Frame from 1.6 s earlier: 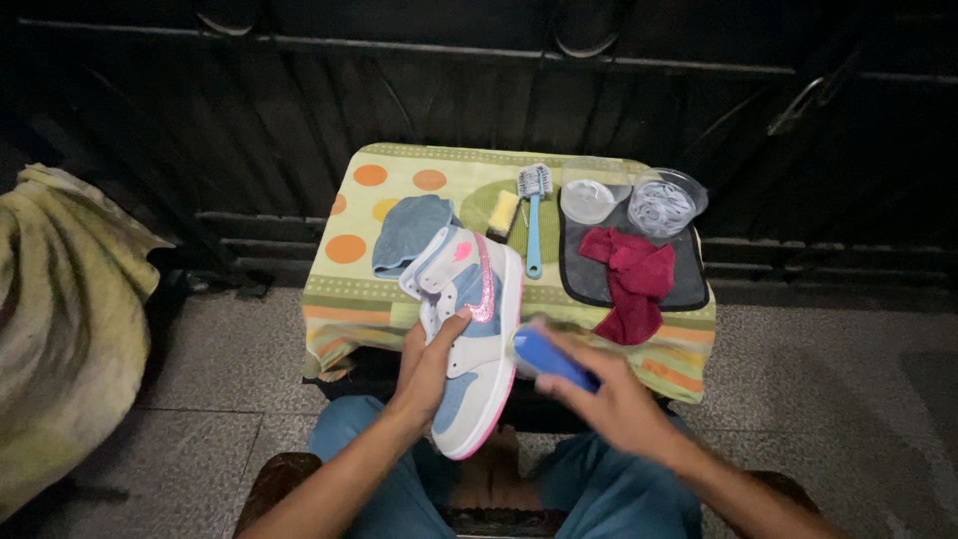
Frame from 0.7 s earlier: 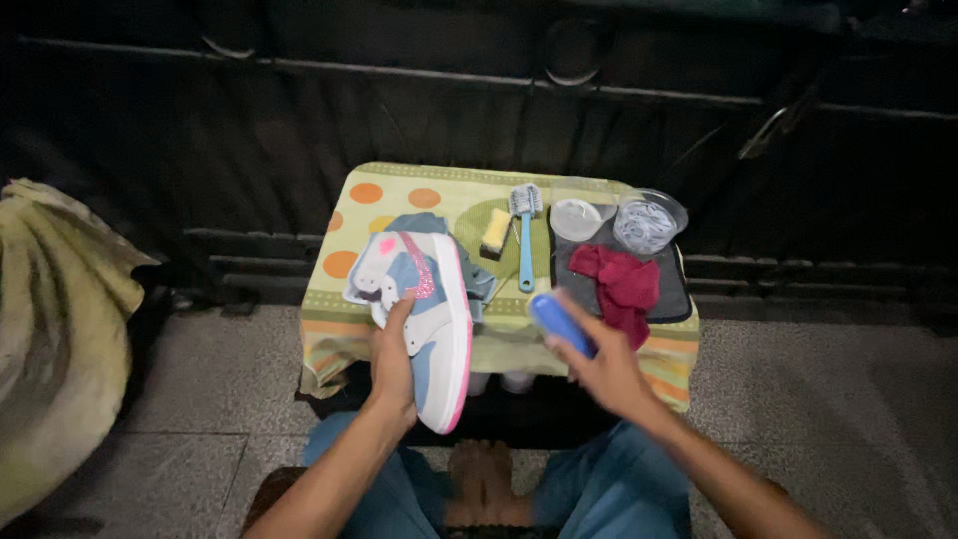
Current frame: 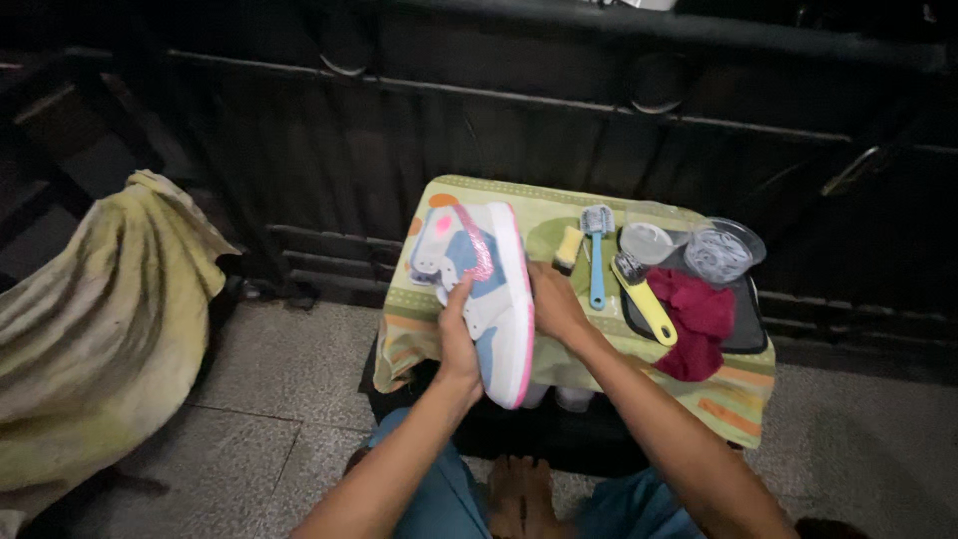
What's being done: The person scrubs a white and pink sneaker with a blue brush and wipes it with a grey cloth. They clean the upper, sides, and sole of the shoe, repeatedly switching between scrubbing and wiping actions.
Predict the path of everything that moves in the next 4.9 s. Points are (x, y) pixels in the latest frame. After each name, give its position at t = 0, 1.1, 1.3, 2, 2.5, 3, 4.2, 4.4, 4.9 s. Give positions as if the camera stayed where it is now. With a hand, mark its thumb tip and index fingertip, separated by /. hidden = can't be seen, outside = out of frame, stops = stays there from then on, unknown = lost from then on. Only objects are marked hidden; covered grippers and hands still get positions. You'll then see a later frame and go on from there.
white, blue and pink sneaker: (485, 296) (498, 291) (501, 278) (551, 337) (557, 348) (500, 305) (534, 332) (535, 337) (537, 319)
grey-blue cloth: hidden (535, 358) (546, 347) (633, 289) (637, 304) (543, 333) (624, 328) (621, 281) (571, 374)
left hand: (467, 265)/(489, 266) (509, 294)/(505, 316) (515, 291)/(513, 307) (551, 331)/(545, 340) (563, 331)/(550, 341) (505, 281)/(496, 295) (529, 310)/(544, 324) (520, 302)/(574, 351) (508, 338)/(513, 315)
right hand: (512, 291)/(514, 265) (532, 357)/(549, 286) (540, 322)/(552, 256) (602, 269)/(602, 255) (610, 248)/(610, 249) (547, 368)/(542, 324) (622, 269)/(654, 209) (614, 254)/(636, 198) (538, 428)/(531, 380)

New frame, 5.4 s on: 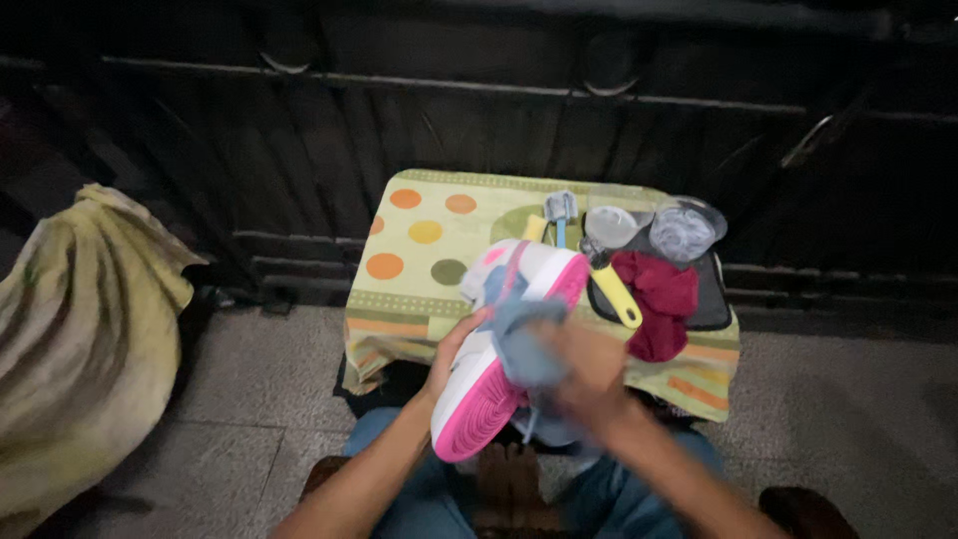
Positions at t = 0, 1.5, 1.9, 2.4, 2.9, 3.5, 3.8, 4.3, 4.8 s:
white, blue and pink sneaker: (494, 341) (497, 343) (498, 317) (504, 330) (453, 304) (478, 303) (514, 311) (573, 324) (547, 370)
grey-blue cloth: (533, 353) (555, 385) (497, 412) (601, 276) (534, 162) (455, 237) stops
left hand: (488, 313)/(522, 313) (490, 314)/(534, 355) (483, 305)/(503, 311) (483, 319)/(500, 325) (432, 300)/(444, 282) (497, 342)/(463, 301) (525, 367)/(476, 302) (568, 409)/(561, 325) (556, 391)/(522, 316)
right hand: (548, 356)/(546, 342) (571, 331)/(555, 312) (485, 406)/(469, 402) (596, 216)/(586, 210) (554, 110)/(569, 80) (505, 270)/(508, 258) (562, 218)/(524, 208) (589, 321)/(606, 263) (606, 256)/(610, 259)

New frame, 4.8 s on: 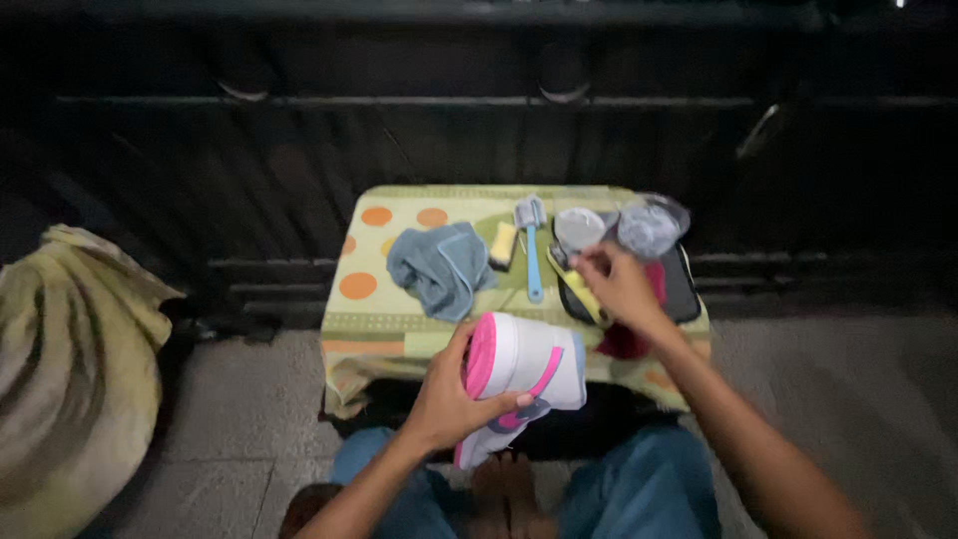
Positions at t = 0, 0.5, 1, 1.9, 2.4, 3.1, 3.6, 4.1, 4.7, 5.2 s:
white, blue and pink sneaker: (518, 377) (520, 368) (487, 398) (485, 343) (502, 350) (451, 337) (529, 341) (542, 361) (555, 385) (513, 350)
blue and yellow scrub brush: (578, 287) (578, 287) (578, 287) (578, 287) (588, 281) (608, 371) (689, 330) (694, 318) (686, 314) (610, 342)
grey-blue cloth: (440, 266) (432, 266) (435, 339) (422, 282) stops
left hand: (527, 397)/(492, 326) (528, 405)/(492, 330) (510, 382)/(471, 327) (486, 380)/(440, 316) (505, 387)/(461, 318) (417, 319)/(416, 305) (409, 383)/(476, 342) (479, 376)/(502, 349) (492, 380)/(530, 373) (442, 331)/(494, 323)
right hand: (573, 260)/(579, 262) (443, 254)/(445, 248) (438, 334)/(438, 300) (470, 241)/(470, 235) (576, 283)/(595, 274) (568, 371)/(564, 355) (647, 316)/(628, 316) (667, 295)/(657, 302) (650, 309)/(653, 287) (601, 358)/(589, 311)

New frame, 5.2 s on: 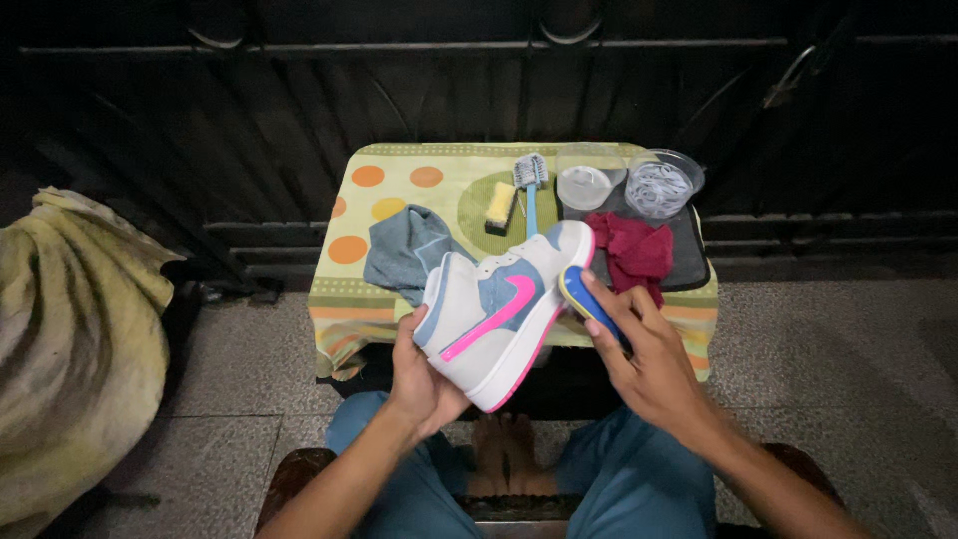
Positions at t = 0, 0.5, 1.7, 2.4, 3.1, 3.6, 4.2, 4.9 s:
white, blue and pink sneaker: (500, 317) (492, 312) (486, 292) (430, 258) (447, 256) (490, 291) (481, 300) (471, 300)
blue and yellow scrub brush: (599, 311) (562, 353) (612, 277) (606, 172) (612, 138) (527, 372) (539, 363) (519, 395)
left hand: (423, 298)/(480, 288) (429, 328)/(455, 292) (430, 313)/(444, 285) (365, 245)/(400, 257) (407, 254)/(427, 258) (442, 302)/(459, 288) (449, 313)/(449, 282) (461, 313)/(445, 278)
right hand: (592, 326)/(580, 276) (549, 372)/(545, 327) (598, 294)/(604, 248) (595, 181)/(607, 169) (604, 147)/(613, 103) (516, 389)/(514, 334) (523, 376)/(520, 330) (506, 418)/(498, 365)

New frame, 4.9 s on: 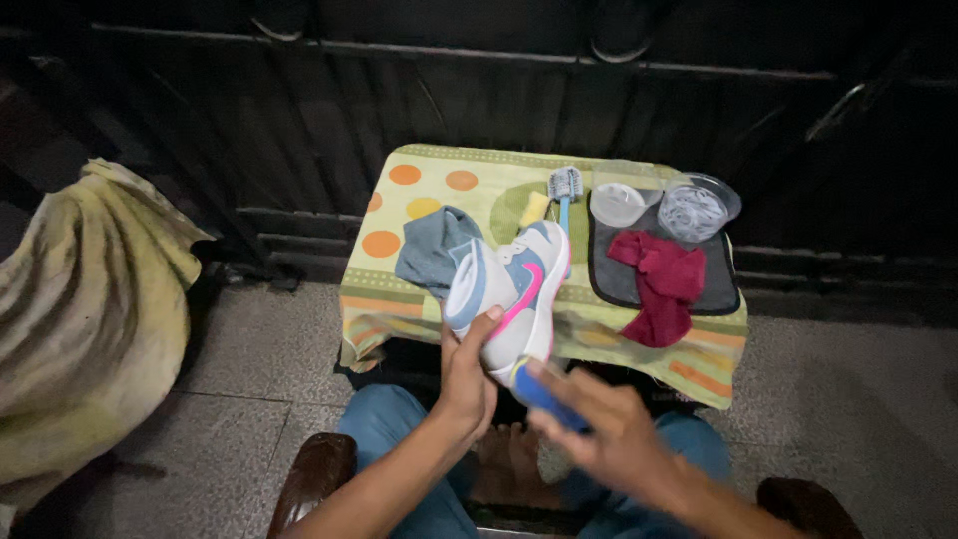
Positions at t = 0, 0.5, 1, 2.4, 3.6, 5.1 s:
white, blue and pink sneaker: (509, 302) (497, 291) (502, 297) (528, 309) (427, 229) (475, 266)
blue and yellow scrub brush: (554, 400) (551, 395) (545, 400) (637, 314) (618, 259) (618, 259)
grey-blue cloth: (437, 249) (437, 249) (437, 249) (437, 249) (478, 272) (495, 312)
left hand: (499, 314)/(484, 279) (493, 306)/(466, 282) (497, 311)/(480, 290) (473, 324)/(494, 294) (372, 236)/(397, 232) (454, 283)/(484, 281)
right hand: (535, 422)/(533, 368) (534, 416)/(535, 372) (530, 421)/(527, 382) (621, 329)/(633, 283) (452, 284)/(462, 243) (489, 331)/(503, 287)

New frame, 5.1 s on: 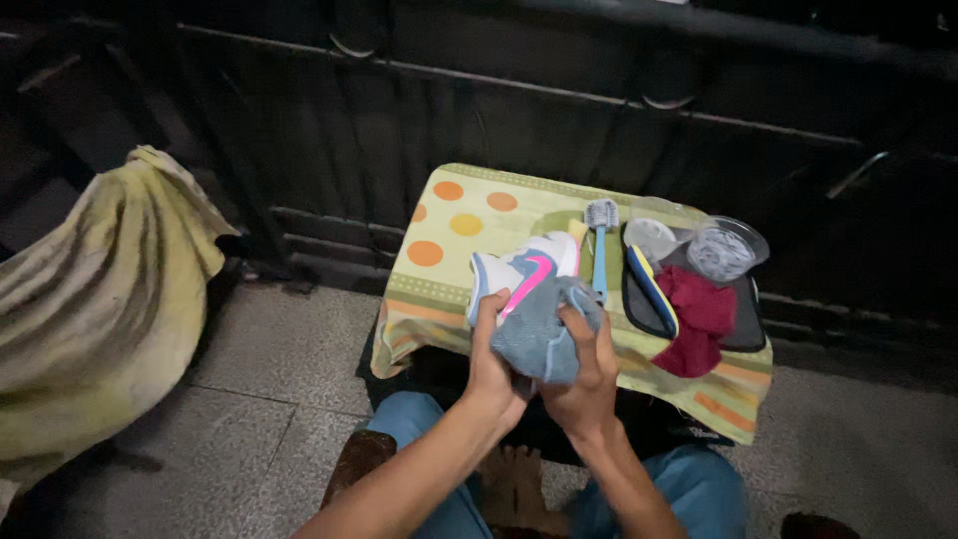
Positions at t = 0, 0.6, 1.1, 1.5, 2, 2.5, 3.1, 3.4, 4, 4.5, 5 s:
white, blue and pink sneaker: (524, 284) (538, 300) (545, 294) (538, 293) (545, 291) (551, 305) (552, 298) (534, 285) (492, 242) (437, 243) (531, 271)
grey-blue cloth: (545, 329) (579, 321) (630, 264) (586, 359) (648, 264) (696, 281) (666, 286) (597, 307) (557, 286) (568, 198) hidden
left hand: (506, 298)/(529, 301) (515, 298)/(527, 295) (506, 284)/(521, 280) (497, 289)/(512, 281) (485, 283)/(506, 265) (487, 300)/(507, 278) (493, 293)/(514, 273) (480, 292)/(498, 271) (436, 257)/(460, 239) (392, 245)/(416, 234) (466, 269)/(450, 237)
right hand: (540, 347)/(561, 306) (555, 334)/(585, 279) (616, 246)/(637, 207) (591, 301)/(606, 275) (637, 198)/(644, 181) (665, 260)/(693, 241) (657, 248)/(692, 221) (570, 333)/(585, 283) (521, 296)/(533, 273) (565, 166)/(608, 145) (513, 348)/(561, 274)

